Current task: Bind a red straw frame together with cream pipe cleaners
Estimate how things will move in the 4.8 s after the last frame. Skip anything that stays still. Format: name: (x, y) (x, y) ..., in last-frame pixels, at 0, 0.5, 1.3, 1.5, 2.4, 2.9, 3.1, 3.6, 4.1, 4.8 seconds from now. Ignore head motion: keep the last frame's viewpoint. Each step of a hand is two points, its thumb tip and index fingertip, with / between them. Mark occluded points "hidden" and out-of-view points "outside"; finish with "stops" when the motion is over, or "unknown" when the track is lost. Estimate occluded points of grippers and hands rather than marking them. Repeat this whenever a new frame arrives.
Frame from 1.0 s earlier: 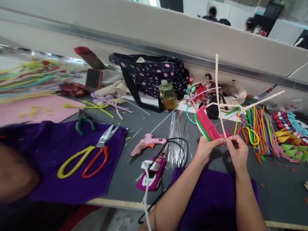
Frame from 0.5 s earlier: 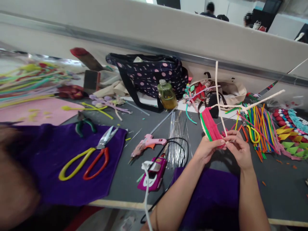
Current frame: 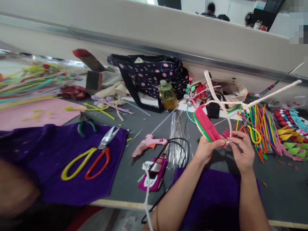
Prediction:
red and green craft frame with cream handle: (207, 124) (208, 125) (203, 125) (201, 126) (207, 131) (204, 124) (205, 123) (209, 125) (204, 124) (204, 121)
cream pipe cleaner: (218, 101) (247, 118) (252, 110) (260, 121) (225, 161) (228, 164) (226, 163) (226, 165) (197, 179) (179, 147)
right hand: (231, 143)/(228, 139) (232, 143)/(228, 140) (227, 144)/(224, 141) (227, 144)/(227, 141) (227, 138)/(225, 140) (227, 141)/(226, 140) (227, 142)/(226, 141) (228, 144)/(225, 142) (228, 143)/(227, 142) (226, 141)/(226, 141)

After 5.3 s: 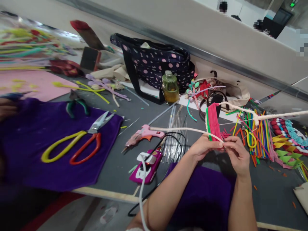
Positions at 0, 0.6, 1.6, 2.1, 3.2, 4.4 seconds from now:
red and green craft frame with cream handle: (213, 123) (214, 124) (216, 124) (215, 123) (203, 122) (206, 122)
cream pipe cleaner: (188, 129) (188, 126) (222, 109) (215, 107) (217, 130) (223, 154)
left hand: (223, 145)/(223, 143) (224, 146)/(223, 145) (224, 145)/(222, 142) (226, 143)/(224, 142) (226, 142)/(224, 139) (225, 142)/(224, 136)
right hand: (227, 148)/(223, 145) (227, 147)/(223, 145) (226, 149)/(224, 150) (230, 146)/(230, 147) (231, 140)/(229, 142) (232, 140)/(230, 138)

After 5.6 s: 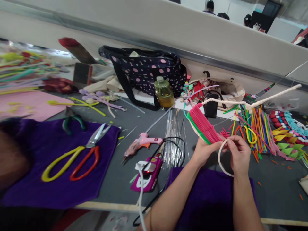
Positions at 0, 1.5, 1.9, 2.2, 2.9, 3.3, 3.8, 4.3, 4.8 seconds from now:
red and green craft frame with cream handle: (203, 126) (195, 124) (196, 125) (199, 124) (196, 123) (185, 122) (184, 125) (188, 136) (194, 151)
cream pipe cleaner: (220, 162) (214, 141) (215, 140) (215, 140) (243, 159) (255, 141) (228, 154) (220, 147) (221, 145)
left hand: (226, 143)/(226, 143) (212, 131)/(210, 130) (211, 131)/(210, 130) (210, 129)/(212, 132) (210, 129)/(212, 135) (205, 127)/(206, 130) (207, 131)/(207, 135) (213, 140)/(212, 139) (218, 147)/(217, 147)
right hand: (228, 141)/(229, 140) (212, 149)/(213, 154) (214, 146)/(212, 148) (215, 147)/(213, 150) (244, 163)/(235, 158) (261, 152)/(260, 147) (245, 146)/(240, 144) (224, 150)/(221, 149) (224, 150)/(222, 152)

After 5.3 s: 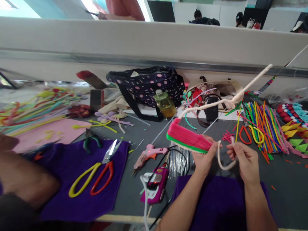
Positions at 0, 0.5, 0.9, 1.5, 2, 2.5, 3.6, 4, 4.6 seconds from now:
red and green craft frame with cream handle: (188, 138) (196, 130) (195, 130) (201, 130) (204, 131) (205, 130) (212, 132) (203, 130) (199, 132)
cream pipe cleaner: (226, 167) (248, 167) (236, 172) (232, 187) (241, 199) (226, 199) (254, 138) (224, 108) (223, 128)
left hand: (217, 143)/(213, 143) (215, 139)/(213, 141) (212, 138)/(212, 139) (216, 140)/(215, 142) (222, 143)/(221, 147) (221, 142)/(222, 148) (224, 142)/(225, 146) (220, 141)/(221, 145) (222, 143)/(221, 146)
right hand: (232, 147)/(227, 148) (287, 158)/(268, 150) (258, 167)/(238, 151) (223, 147)/(225, 143) (224, 146)/(227, 148) (226, 148)/(225, 147) (228, 147)/(227, 150) (225, 145)/(222, 144) (224, 146)/(224, 146)

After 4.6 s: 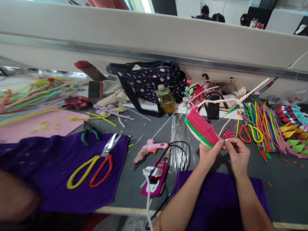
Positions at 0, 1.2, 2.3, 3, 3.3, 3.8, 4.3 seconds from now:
red and green craft frame with cream handle: (202, 128) (206, 131) (203, 130) (204, 126) (215, 126) (218, 127) (209, 124)
cream pipe cleaner: (225, 126) (228, 136) (225, 144) (242, 154) (265, 144) (264, 139) (258, 149)
left hand: (224, 140)/(223, 143) (224, 143)/(225, 135) (222, 138)/(221, 136) (222, 140)/(222, 139) (226, 144)/(226, 143) (228, 146)/(230, 143) (226, 143)/(226, 139)
right hand: (226, 143)/(226, 143) (226, 140)/(229, 135) (226, 146)/(225, 139) (232, 146)/(232, 142) (241, 139)/(242, 138) (241, 134)/(248, 133) (233, 140)/(231, 133)

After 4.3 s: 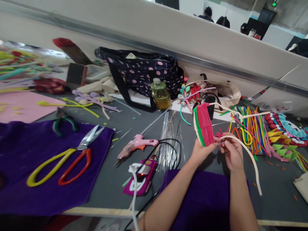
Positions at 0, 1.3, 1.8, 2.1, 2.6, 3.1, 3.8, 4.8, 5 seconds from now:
red and green craft frame with cream handle: (204, 124) (195, 123) (196, 122) (190, 121) (183, 119) (200, 121) (191, 119) (211, 127) (213, 128)
cream pipe cleaner: (248, 151) (226, 130) (229, 138) (227, 142) (236, 139) (238, 140) (217, 149) (234, 145) (236, 148)
left hand: (219, 144)/(219, 141) (212, 139)/(211, 138) (210, 138)/(210, 136) (203, 133)/(202, 132) (201, 132)/(200, 131) (211, 139)/(211, 138) (204, 134)/(204, 132) (216, 149)/(217, 147) (217, 152)/(218, 149)
right hand: (226, 142)/(224, 135) (214, 149)/(211, 148) (223, 145)/(221, 147) (229, 140)/(228, 144) (229, 139)/(228, 141) (235, 141)/(235, 143) (217, 145)/(217, 150) (237, 136)/(233, 134) (241, 138)/(234, 141)

